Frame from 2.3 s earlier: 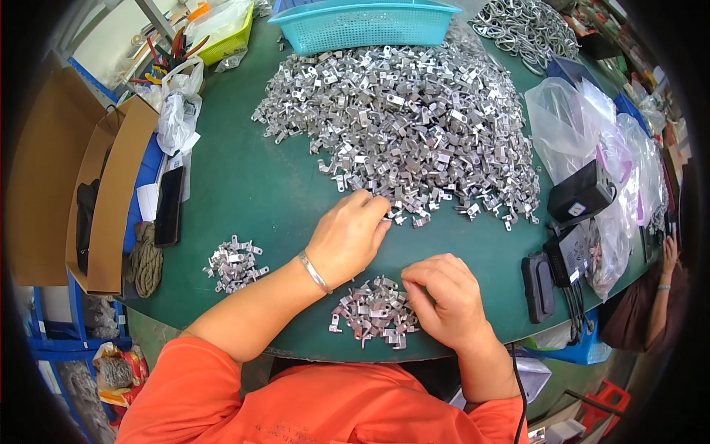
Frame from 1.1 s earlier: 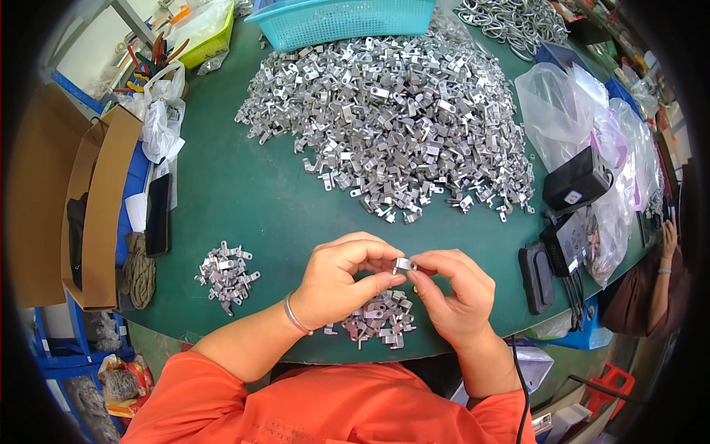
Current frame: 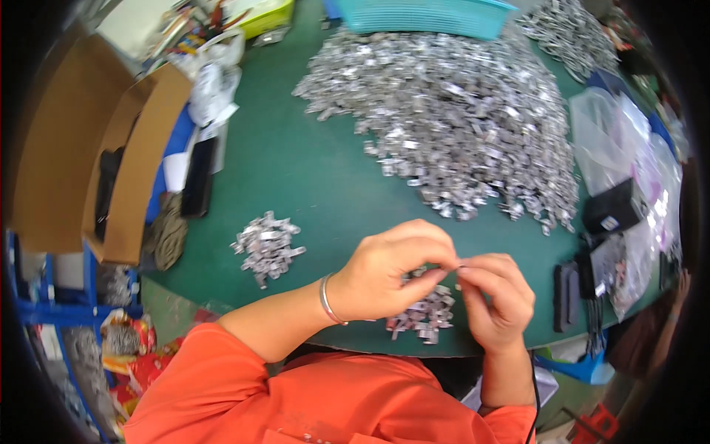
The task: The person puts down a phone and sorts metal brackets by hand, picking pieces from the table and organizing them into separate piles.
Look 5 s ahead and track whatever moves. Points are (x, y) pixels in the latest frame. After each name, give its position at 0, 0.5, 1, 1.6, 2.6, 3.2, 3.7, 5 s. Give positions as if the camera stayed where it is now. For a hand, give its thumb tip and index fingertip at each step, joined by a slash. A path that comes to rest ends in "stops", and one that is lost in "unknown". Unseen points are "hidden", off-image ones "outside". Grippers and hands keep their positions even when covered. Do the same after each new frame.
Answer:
small silver metal bracket: (458, 266) (288, 225) hidden hidden hidden hidden hidden hidden
small silver metal bracket: hidden hidden hidden (437, 273) (458, 267) (461, 268) (460, 264) (435, 259)
left hand: (438, 272)/(448, 266) (279, 233)/(282, 226) (418, 205)/(412, 193) (436, 280)/(440, 262) (445, 279)/(457, 254) (449, 282)/(460, 257) (451, 279)/(461, 249) (437, 268)/(440, 255)

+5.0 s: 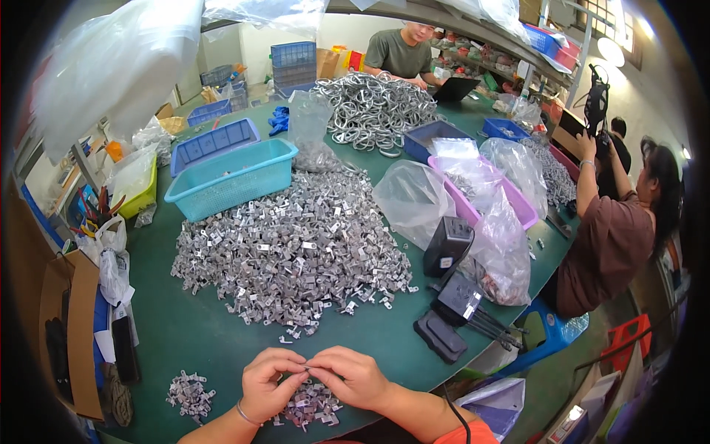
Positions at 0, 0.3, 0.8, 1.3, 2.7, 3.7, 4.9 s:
small silver metal bracket: (306, 367) (309, 368) (306, 365) (305, 363) (198, 377) hidden hidden
small silver metal bracket: (285, 341) (285, 341) (285, 341) (285, 341) (285, 341) (320, 365) (315, 369)
left hand: (306, 374)/(302, 364) (305, 373)/(305, 363) (303, 372)/(303, 363) (305, 372)/(303, 360) (186, 382)/(186, 377) (310, 367)/(311, 363) (311, 377)/(309, 360)
right hand: (315, 370)/(312, 362) (317, 371)/(313, 364) (315, 372)/(311, 364) (316, 371)/(311, 362) (350, 362)/(338, 359) (324, 366)/(313, 354) (321, 371)/(320, 364)

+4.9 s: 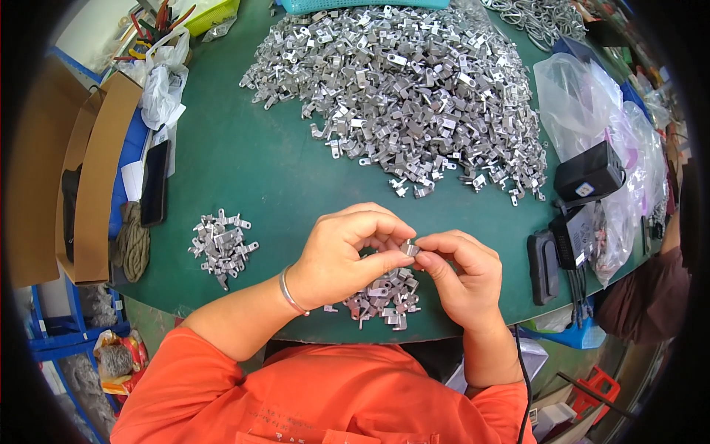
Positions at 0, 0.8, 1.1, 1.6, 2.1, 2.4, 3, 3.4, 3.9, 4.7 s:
small silver metal bracket: hidden hidden hidden hidden (381, 194) (414, 232) (418, 239) (414, 244) (403, 242) (400, 240)
left hand: (399, 259)/(409, 234) (372, 7)/outside outside (402, 94)/(405, 81) (377, 196)/(388, 176) (406, 240)/(416, 204) (409, 247)/(415, 223) (404, 244)/(408, 233) (399, 251)/(399, 234) (393, 243)/(396, 230)
right hand: (416, 255)/(420, 244) (439, 257)/(437, 254) (439, 253)/(438, 250) (436, 251)/(434, 248) (427, 248)/(427, 230) (424, 241)/(431, 225) (426, 245)/(436, 236) (416, 254)/(424, 244) (413, 250)/(417, 240) (409, 248)/(416, 236)

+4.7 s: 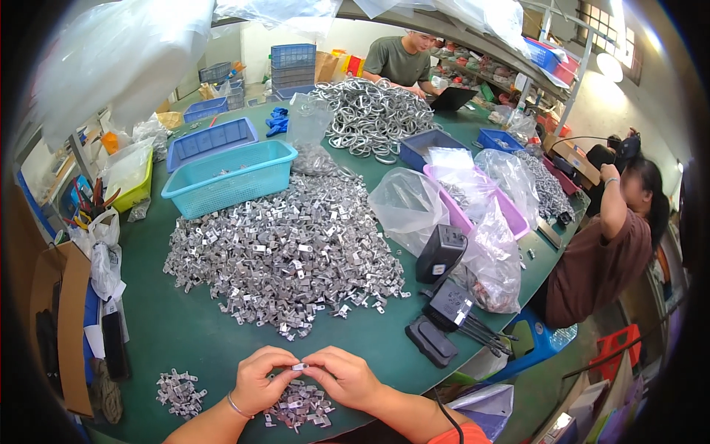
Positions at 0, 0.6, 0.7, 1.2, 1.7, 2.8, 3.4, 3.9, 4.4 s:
small silver metal bracket: (300, 366) (299, 363) (298, 364) (309, 362) (311, 369) (285, 358) (278, 353) (266, 347) (254, 341)
left hand: (297, 370)/(295, 360) (299, 369)/(293, 357) (295, 369)/(292, 359) (303, 370)/(302, 356) (308, 376)/(306, 359) (279, 365)/(280, 356) (272, 356)/(272, 349) (263, 349)/(268, 346) (245, 340)/(244, 329)
right hand: (306, 369)/(307, 360) (308, 367)/(309, 359) (309, 368)/(310, 360) (317, 360)/(312, 362) (321, 365)/(316, 364) (581, 309)/(586, 282) outside (271, 356)/(269, 340) (269, 344)/(270, 340)

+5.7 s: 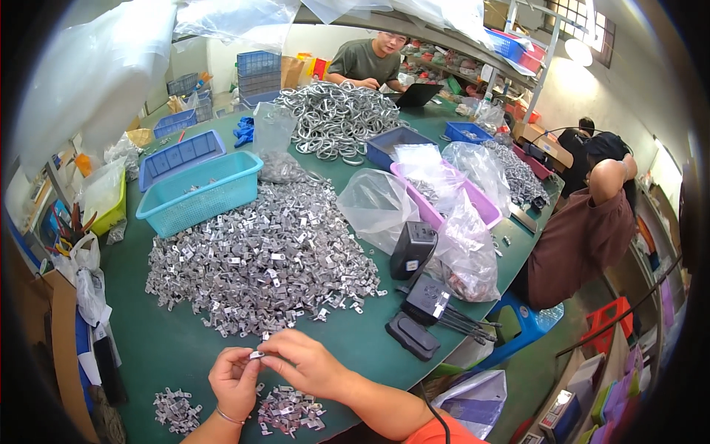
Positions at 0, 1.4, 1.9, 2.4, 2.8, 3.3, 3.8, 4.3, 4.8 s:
small silver metal bracket: hidden hidden hidden hidden hidden (288, 335) (273, 358) (269, 356) (257, 367)
left hand: (256, 361)/(248, 351) (263, 396)/(265, 390) (273, 361)/(270, 347) (267, 362)/(261, 349) (270, 358)/(263, 342) (280, 401)/(284, 399) (274, 368)/(266, 351) (270, 366)/(263, 352) (255, 369)/(251, 363)
right hand: (266, 360)/(262, 347) (300, 366)/(296, 365) (282, 341)/(279, 339) (279, 354)/(273, 343) (277, 345)/(275, 338) (297, 330)/(294, 325) (281, 353)/(276, 348) (274, 354)/(271, 351) (264, 370)/(260, 363)

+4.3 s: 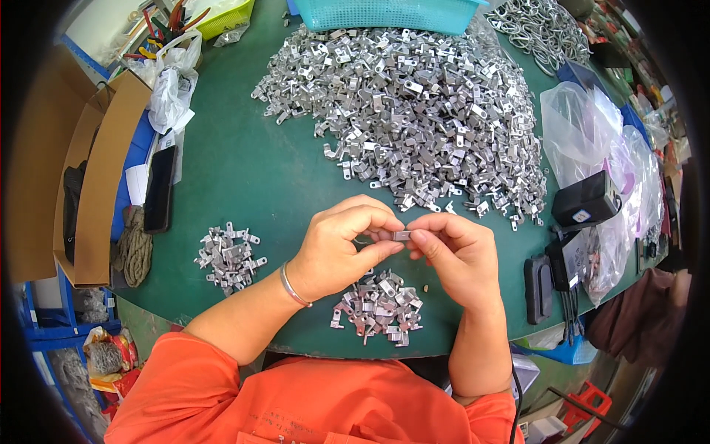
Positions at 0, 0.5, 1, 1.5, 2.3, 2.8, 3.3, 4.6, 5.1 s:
small silver metal bracket: (402, 235) (384, 245) (375, 227) (378, 226) (382, 233) (404, 233) hidden hidden hidden
small silver metal bracket: hidden hidden hidden hidden hidden hidden hidden (362, 204) (400, 228)
left hand: (393, 247)/(398, 227) (375, 244)/(381, 238) (368, 234)/(369, 220) (366, 234)/(366, 218) (372, 244)/(372, 225) (389, 241)/(394, 219) (262, 244)/(272, 245) (366, 208)/(365, 199) (384, 237)/(388, 209)
right hand: (412, 237)/(409, 230) (392, 253)/(393, 242) (385, 235)/(382, 223) (397, 224)/(382, 220) (401, 231)/(385, 230) (421, 230)/(410, 226) (414, 244)/(413, 243) (425, 227)/(425, 214) (407, 235)/(409, 221)

